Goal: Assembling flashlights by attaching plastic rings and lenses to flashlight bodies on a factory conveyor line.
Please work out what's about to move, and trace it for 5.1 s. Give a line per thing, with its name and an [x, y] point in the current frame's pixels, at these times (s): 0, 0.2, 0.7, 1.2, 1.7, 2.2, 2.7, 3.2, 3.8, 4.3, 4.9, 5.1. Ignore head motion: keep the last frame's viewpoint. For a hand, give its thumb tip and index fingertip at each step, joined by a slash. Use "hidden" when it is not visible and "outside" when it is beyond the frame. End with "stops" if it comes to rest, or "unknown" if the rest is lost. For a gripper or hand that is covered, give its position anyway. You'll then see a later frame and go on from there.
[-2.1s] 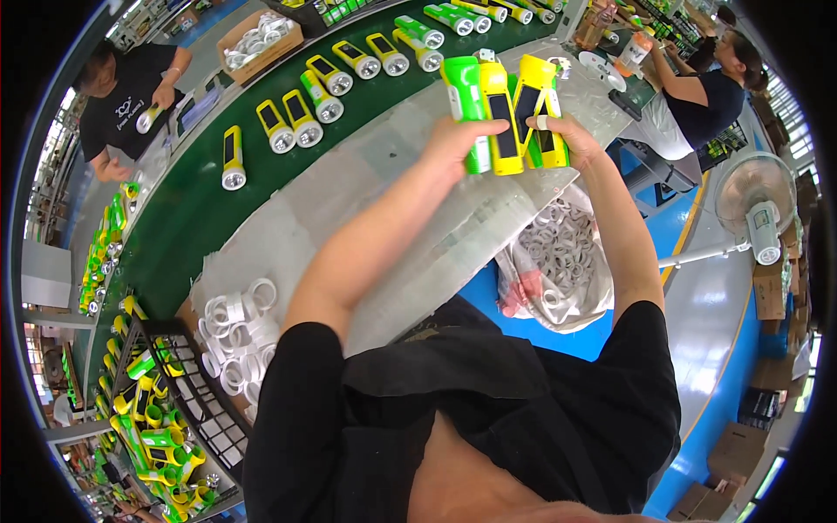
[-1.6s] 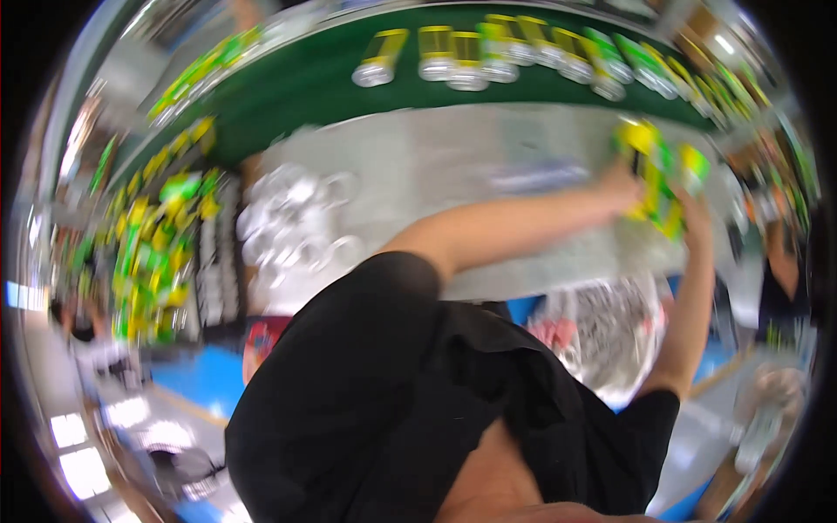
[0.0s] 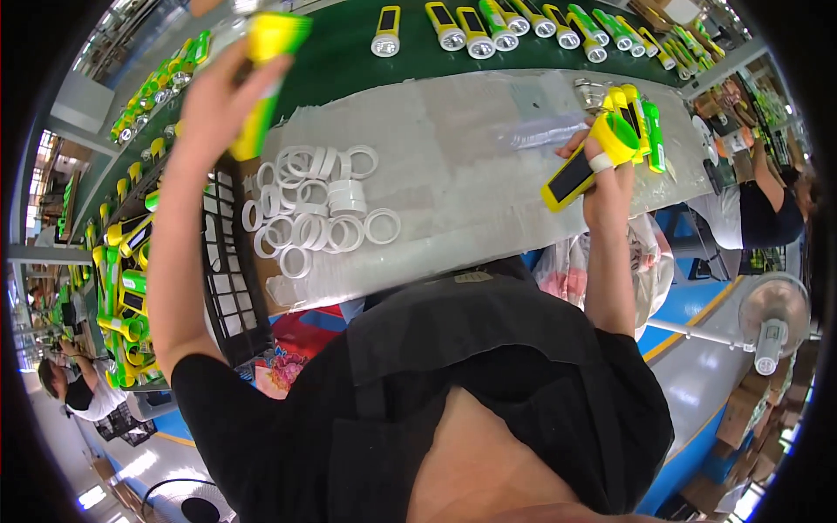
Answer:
yellow-green solar flashlight: [590, 162] [580, 189] [591, 206] [589, 205] [498, 218] [508, 214] [514, 215] [478, 226] [443, 147] [438, 157] [445, 156] [452, 160]
yellow-green solar flashlight: [265, 81] [467, 69] [499, 94] stops
white plastic ring: [358, 162] [358, 162] [358, 162] [358, 162] [358, 162] [358, 162] [358, 162] [358, 162] [362, 164] [417, 114] [437, 117] [462, 122]
clear plastic lens: hidden hidden hidden hidden hidden hidden [485, 135] [466, 123] [438, 108] [426, 115] [437, 116] [462, 120]
left hand: [283, 66]/[275, 51] [481, 82]/[476, 52] [566, 134]/[573, 113] [535, 167]/[546, 124] [482, 159]/[502, 150] [489, 147]/[468, 112] [492, 150]/[495, 117] [458, 188]/[480, 170] [383, 152]/[379, 116] [415, 129]/[397, 101] [445, 148]/[443, 123] [469, 155]/[462, 125]
right hand: [588, 138]/[585, 119] [584, 166]/[575, 145] [626, 184]/[591, 167] [616, 178]/[600, 164] [488, 195]/[476, 169] [523, 165]/[505, 149] [523, 167]/[503, 155] [466, 188]/[448, 178] [432, 117]/[422, 96] [423, 130]/[418, 107] [451, 132]/[441, 87] [480, 128]/[464, 89]

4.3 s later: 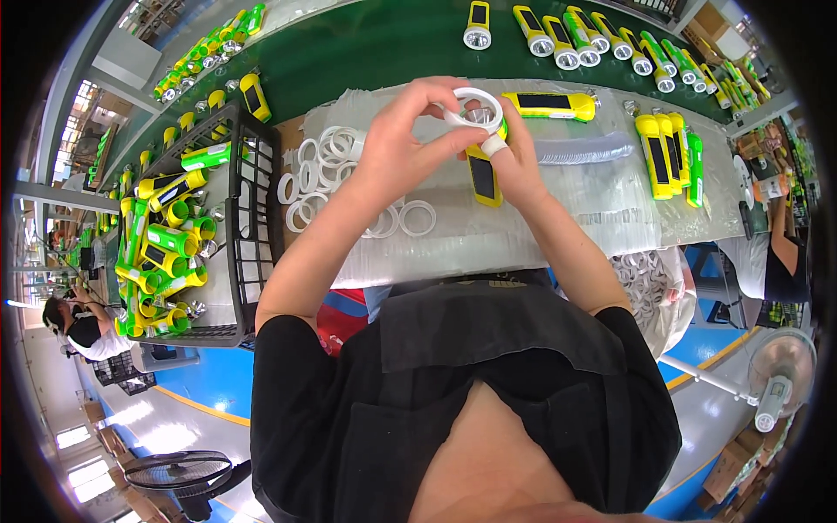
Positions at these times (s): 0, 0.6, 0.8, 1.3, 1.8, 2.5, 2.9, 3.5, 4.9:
yellow-green solar flashlight: [485, 157] [493, 157] [500, 162] [507, 165] [510, 167] [510, 166] [512, 165] [510, 166] [514, 29]
white plastic ring: [473, 110] [491, 116] [515, 124] [528, 120] [534, 131] [529, 131] [534, 126] [528, 123] [518, 41]
clear plastic lens: [479, 114] [490, 116] [515, 124] hidden hidden hidden hidden hidden hidden
left hand: [468, 126]/[454, 94] [494, 149]/[496, 124] [517, 160]/[514, 129] [531, 161]/[525, 127] [539, 163]/[529, 129] [540, 156]/[529, 122] [543, 153]/[528, 118] [539, 151]/[524, 117] [538, 107]/[543, 78]
right hand: [475, 128]/[472, 104] [502, 134]/[498, 88] [531, 135]/[520, 94] [527, 138]/[546, 112] [541, 151]/[533, 108] [527, 144]/[537, 115] [530, 130]/[544, 112] [517, 125]/[546, 106] [566, 146]/[550, 143]

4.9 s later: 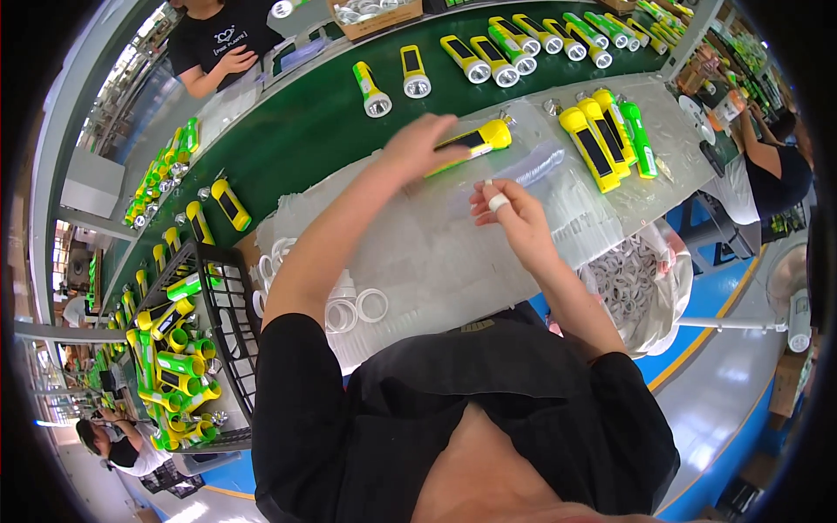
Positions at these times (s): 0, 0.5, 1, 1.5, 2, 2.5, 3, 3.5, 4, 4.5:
yellow-green solar flashlight: [464, 145] [482, 212] [453, 307] [495, 278] [492, 282] [450, 312] [420, 251] [416, 259] [416, 266] [415, 259]
white plastic ring: [371, 305] [371, 305] [371, 305] [371, 305] [371, 305] [371, 305] [376, 306] [353, 208] [427, 195] [366, 206]
clear plastic lens: hidden hidden hidden hidden [472, 220] [442, 217] [411, 215] [406, 232] [404, 244] [404, 232]
left hand: [459, 151]/[456, 119] [449, 199]/[444, 174] [426, 250]/[452, 248] [476, 202]/[467, 176] [464, 240]/[476, 207] [427, 282]/[445, 260] [382, 315]/[392, 275] [367, 224]/[354, 218] [432, 213]/[420, 198] [379, 222]/[366, 213]
right hand: [489, 188]/[476, 188] [486, 186]/[477, 170] [443, 274]/[420, 253] [496, 226]/[481, 214] [485, 238]/[469, 227] [434, 275]/[416, 257] [406, 220]/[392, 204] [401, 244]/[389, 220] [403, 262]/[383, 223] [398, 244]/[388, 220]

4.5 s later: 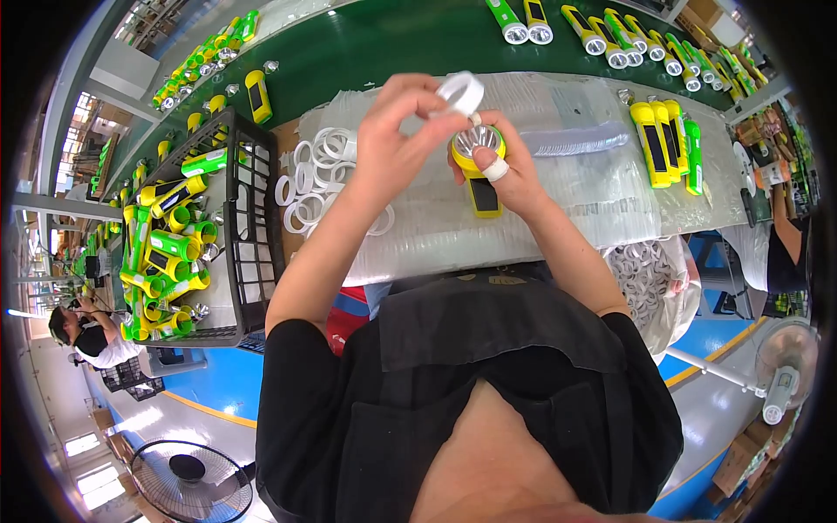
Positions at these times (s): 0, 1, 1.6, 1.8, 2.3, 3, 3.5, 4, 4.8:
yellow-green solar flashlight: [480, 171] [496, 183] [500, 189] [502, 187] [498, 177] [498, 118] [465, 25] [473, 40] [473, 40]
yellow-green solar flashlight: [651, 144] [651, 144] [651, 144] [651, 144] [651, 144] [651, 144] [646, 140] [611, 124] [549, 220]
white plastic ring: [456, 97] [512, 147] [526, 135] [524, 137] [512, 123] hidden hidden [471, 49] [471, 49]
clear plastic lens: [477, 141] [516, 141] hidden hidden hidden hidden hidden hidden hidden
left hand: [459, 120]/[447, 108] [525, 175]/[511, 133] [538, 168]/[521, 133] [539, 163]/[520, 128] [523, 154]/[501, 116] [467, 56]/[475, 52] [488, 51]/[480, 33] [560, 83]/[574, 104] [534, 136]/[527, 111]
right hand: [470, 149]/[462, 126] [527, 166]/[518, 126] [519, 153]/[537, 108] [529, 142]/[551, 107] [499, 132]/[519, 76] [547, 120]/[525, 125] [632, 125]/[651, 122] [576, 125]/[625, 100] [567, 162]/[543, 151]

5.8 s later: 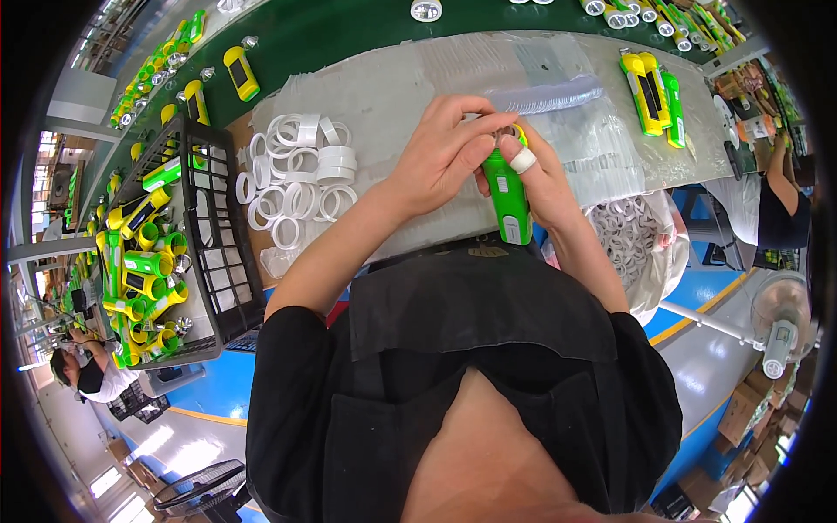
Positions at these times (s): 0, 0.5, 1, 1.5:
yellow-green solar flashlight: [507, 188] [457, 203] [419, 150] [414, 144]
white plastic ring: [337, 157] [337, 157] [344, 156] [349, 110]
clear plastic lens: [505, 133] [468, 115] [431, 99] [418, 103]
left hand: [489, 142]/[509, 117] [451, 145]/[469, 123] [361, 170]/[337, 151] [367, 139]/[345, 122]
right hand: [505, 132]/[483, 123] [458, 133]/[430, 126] [428, 99]/[413, 82] [409, 109]/[401, 86]

